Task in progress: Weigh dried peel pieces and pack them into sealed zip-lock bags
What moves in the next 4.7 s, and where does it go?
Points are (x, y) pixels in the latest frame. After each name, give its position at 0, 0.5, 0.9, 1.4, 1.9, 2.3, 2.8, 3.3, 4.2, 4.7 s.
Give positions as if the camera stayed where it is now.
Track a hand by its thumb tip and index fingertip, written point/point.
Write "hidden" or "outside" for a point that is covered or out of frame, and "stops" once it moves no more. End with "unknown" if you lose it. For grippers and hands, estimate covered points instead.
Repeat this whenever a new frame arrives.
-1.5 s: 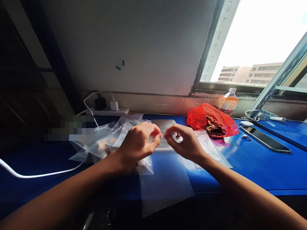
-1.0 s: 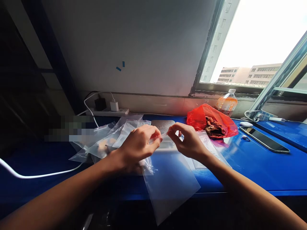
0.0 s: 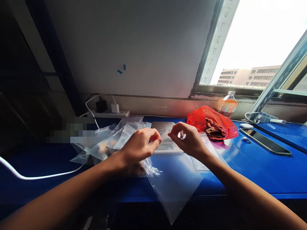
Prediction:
empty clear zip-lock bag: (173, 177) (202, 144) (202, 162) stops
clear zip-lock bag with red seal: hidden (134, 138) (134, 138) (135, 139) (143, 149) (154, 172) (157, 183) (156, 189) (154, 188) (152, 184)
left hand: (161, 141)/(159, 144) (141, 124)/(140, 120) (133, 129)/(134, 121) (133, 127)/(131, 126) (141, 121)/(145, 124) (155, 136)/(158, 139) (160, 141)/(163, 142) (161, 147)/(164, 148) (157, 144)/(166, 147) (157, 140)/(165, 143)
right hand: (170, 135)/(174, 136) (204, 119)/(205, 113) (205, 134)/(204, 134) (195, 133)/(195, 131) (171, 124)/(169, 120) (162, 142)/(161, 136) (163, 141)/(162, 135) (164, 144)/(164, 137) (171, 152)/(165, 139) (167, 145)/(166, 137)

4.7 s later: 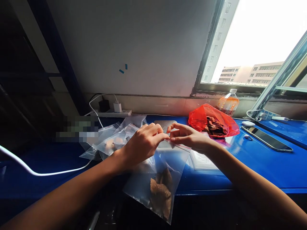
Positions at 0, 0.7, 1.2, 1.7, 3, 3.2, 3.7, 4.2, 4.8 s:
clear zip-lock bag with red seal: (157, 179) (157, 178) (162, 173) (160, 166) (170, 153) (149, 136) (157, 118) (165, 118) (166, 117)
left hand: (160, 137)/(168, 140) (164, 140)/(164, 143) (164, 142)/(165, 148) (159, 137)/(158, 137) (154, 131)/(156, 124) (139, 111)/(135, 103) (141, 112)/(135, 102) (147, 120)/(145, 110) (149, 124)/(153, 114)
right hand: (171, 142)/(169, 134) (168, 140)/(168, 134) (170, 136)/(173, 134) (167, 145)/(171, 143) (178, 121)/(175, 121) (174, 125)/(175, 132) (180, 114)/(173, 121) (179, 117)/(175, 116) (176, 123)/(177, 118)

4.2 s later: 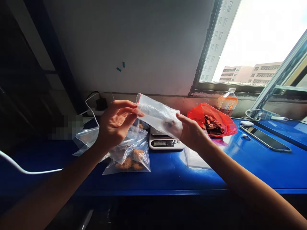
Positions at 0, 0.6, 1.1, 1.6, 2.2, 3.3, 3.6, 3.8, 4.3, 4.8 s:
clear zip-lock bag with red seal: (160, 116) (161, 116) (228, 109) (233, 116) (221, 116) (218, 105) (221, 93) (204, 95) (169, 115) (163, 141)
left hand: (139, 118)/(137, 108) (142, 122)/(146, 112) (141, 120)/(147, 110) (203, 127)/(197, 127) (198, 124)/(194, 118) (193, 119)/(188, 118) (195, 108)/(190, 105) (180, 109)/(180, 111) (143, 113)/(144, 114) (138, 124)/(138, 127)
right hand: (174, 116)/(170, 114) (171, 122)/(173, 117) (231, 117)/(239, 114) (238, 121)/(247, 117) (231, 121)/(234, 114) (227, 98)/(226, 96) (237, 86)/(235, 85) (216, 93)/(216, 92) (185, 124)/(182, 122) (174, 123)/(165, 121)

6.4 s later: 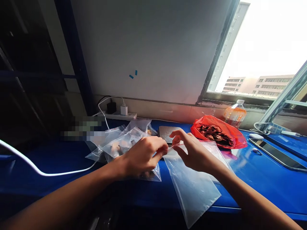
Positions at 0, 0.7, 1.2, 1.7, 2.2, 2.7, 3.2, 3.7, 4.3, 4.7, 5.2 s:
clear zip-lock bag with red seal: (190, 181) (184, 176) (187, 179) (187, 175) (183, 174) (209, 167) stops
left hand: (165, 152)/(167, 155) (164, 147)/(163, 149) (169, 153)/(170, 156) (169, 152)/(168, 155) (166, 143)/(164, 146) (200, 130)/(201, 130) (211, 131)/(209, 132) (201, 127)/(204, 128) (213, 135)/(211, 137) (209, 134)/(209, 136) (189, 125)/(188, 122)
right hand: (179, 148)/(172, 139) (182, 142)/(175, 133) (181, 141)/(178, 131) (187, 137)/(186, 128) (199, 142)/(194, 139) (215, 144)/(216, 150) (228, 146)/(227, 143) (234, 144)/(232, 143) (237, 145)/(236, 147) (243, 142)/(239, 142) (216, 136)/(217, 140)

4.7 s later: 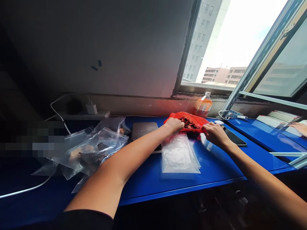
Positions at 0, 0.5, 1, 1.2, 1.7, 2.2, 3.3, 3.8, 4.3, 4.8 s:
zip-lock bag of dark peel pieces: (103, 146) (103, 146) (103, 146) (103, 146) (103, 154) (104, 156) (117, 169) (118, 171) (120, 173) (121, 168)
left hand: (180, 128)/(180, 129) (159, 124)/(159, 119) (119, 130)/(111, 124) (108, 136)/(108, 132) (118, 138)/(123, 136) (119, 139)/(122, 137) (141, 147)/(141, 147) (143, 147)/(142, 147) (146, 148)/(144, 150) (146, 149)/(143, 148)
right hand: (206, 132)/(204, 132) (185, 129)/(186, 133) (154, 132)/(154, 134) (158, 132)/(157, 134) (156, 136)/(155, 137) (156, 138)/(154, 138) (143, 150)/(145, 143) (147, 150)/(147, 142) (148, 150)/(146, 140) (150, 149)/(148, 141)

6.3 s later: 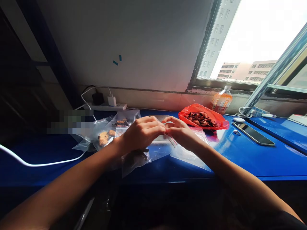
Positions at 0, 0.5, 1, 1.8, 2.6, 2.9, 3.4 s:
right hand: (165, 131)/(165, 124) (166, 129)/(170, 127) (168, 134)/(169, 132) (168, 134)/(169, 130) (167, 127)/(169, 134) (166, 127)/(168, 135) (167, 131)/(170, 137)

